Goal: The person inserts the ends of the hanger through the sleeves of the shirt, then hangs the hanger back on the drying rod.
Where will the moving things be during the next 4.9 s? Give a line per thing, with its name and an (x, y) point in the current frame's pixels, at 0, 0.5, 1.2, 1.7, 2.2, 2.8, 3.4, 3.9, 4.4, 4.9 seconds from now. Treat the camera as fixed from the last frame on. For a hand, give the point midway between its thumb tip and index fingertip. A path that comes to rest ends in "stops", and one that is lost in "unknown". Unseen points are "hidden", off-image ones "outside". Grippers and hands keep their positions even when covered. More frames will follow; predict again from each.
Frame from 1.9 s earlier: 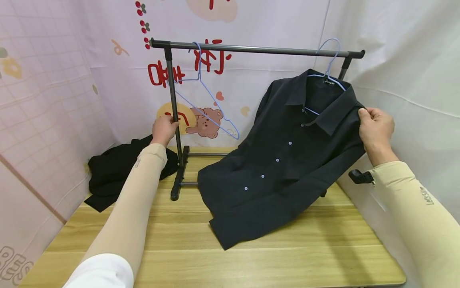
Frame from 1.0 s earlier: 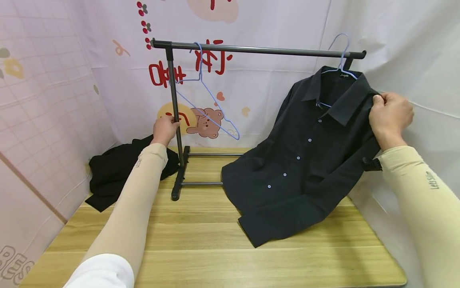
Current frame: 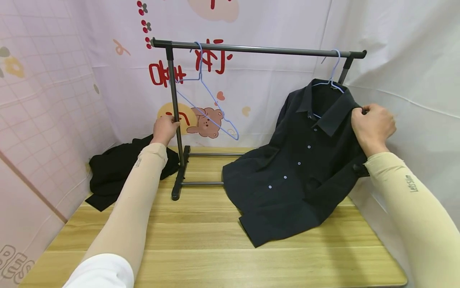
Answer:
black long-sleeved shirt: (123, 166) (123, 166) (123, 166) (123, 166) (123, 166) (130, 159) (139, 150) (194, 168) (206, 181) (213, 182)
left hand: (177, 122) (177, 123) (165, 132) (140, 145) (136, 158) (135, 172) (161, 151) (198, 162) (189, 180) (203, 171)
right hand: (367, 108) (350, 91) (274, 132) (219, 164) (191, 172) (191, 175) (191, 163) (230, 157) unknown

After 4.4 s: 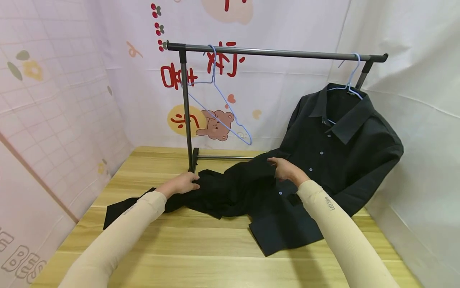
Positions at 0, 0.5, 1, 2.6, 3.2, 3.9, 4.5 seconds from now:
black long-sleeved shirt: (224, 192) (229, 191) (237, 197) (235, 201) (233, 200) (234, 209) (233, 208)
left hand: (200, 183) (214, 175) (239, 180) (213, 166) (211, 160) (208, 184) (209, 177)

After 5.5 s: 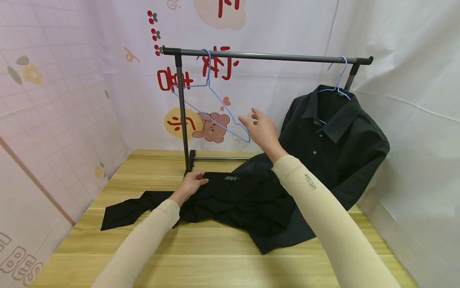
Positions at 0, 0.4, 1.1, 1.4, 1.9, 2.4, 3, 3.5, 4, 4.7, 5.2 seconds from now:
light blue wire hanger: (209, 101) (209, 101) (211, 100) (215, 95) (221, 92) (236, 100) (246, 139) (263, 152) (265, 163) (246, 170) (241, 171)
right hand: (247, 111) (235, 112) (235, 114) (240, 111) (251, 110) (266, 118) (281, 147) (299, 158) (303, 165) (283, 170) (276, 172)

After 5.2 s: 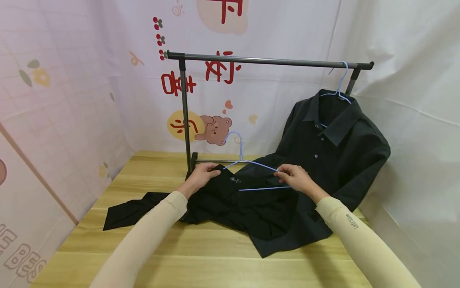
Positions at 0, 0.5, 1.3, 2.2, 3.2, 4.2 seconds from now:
black long-sleeved shirt: (231, 202) (235, 201) (235, 200) (231, 197) (233, 191) (233, 190)
light blue wire hanger: (242, 174) (230, 174) (230, 173) (238, 172) (256, 164) (260, 163)
left hand: (221, 170) (229, 167) (231, 167) (208, 180) (177, 193) (158, 193)
right hand: (278, 175) (267, 180) (238, 171) (248, 176) (264, 167) (268, 166)

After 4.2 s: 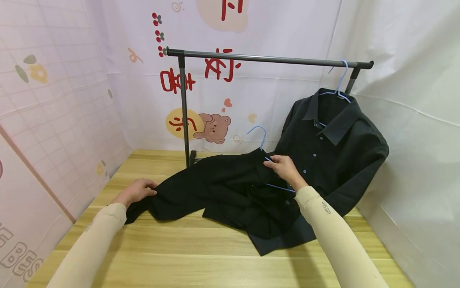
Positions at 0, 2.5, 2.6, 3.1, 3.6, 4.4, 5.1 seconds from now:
light blue wire hanger: (259, 162) (267, 161) (265, 161) (262, 161) (249, 161) (238, 164) (228, 162)
left hand: (157, 191) (100, 181) (109, 177) (178, 161) (232, 155) (237, 159) (225, 157)
right hand: (267, 165) (274, 162) (272, 163) (269, 162) (257, 164) (247, 166) (259, 170)

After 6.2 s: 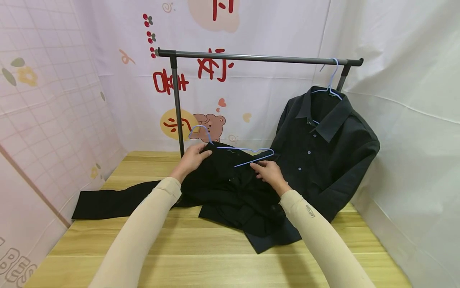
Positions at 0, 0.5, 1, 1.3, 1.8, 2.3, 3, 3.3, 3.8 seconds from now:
light blue wire hanger: (218, 157) (213, 156) (215, 153) (214, 155) (205, 158) (203, 162) (211, 156) (209, 156) (220, 155)
left hand: (212, 148) (206, 148) (206, 144) (208, 146) (199, 155) (199, 157) (209, 150) stops
right hand: (255, 164) (262, 165) (269, 149) (268, 148) (264, 157) (263, 153) (251, 147) (253, 152) (251, 160)

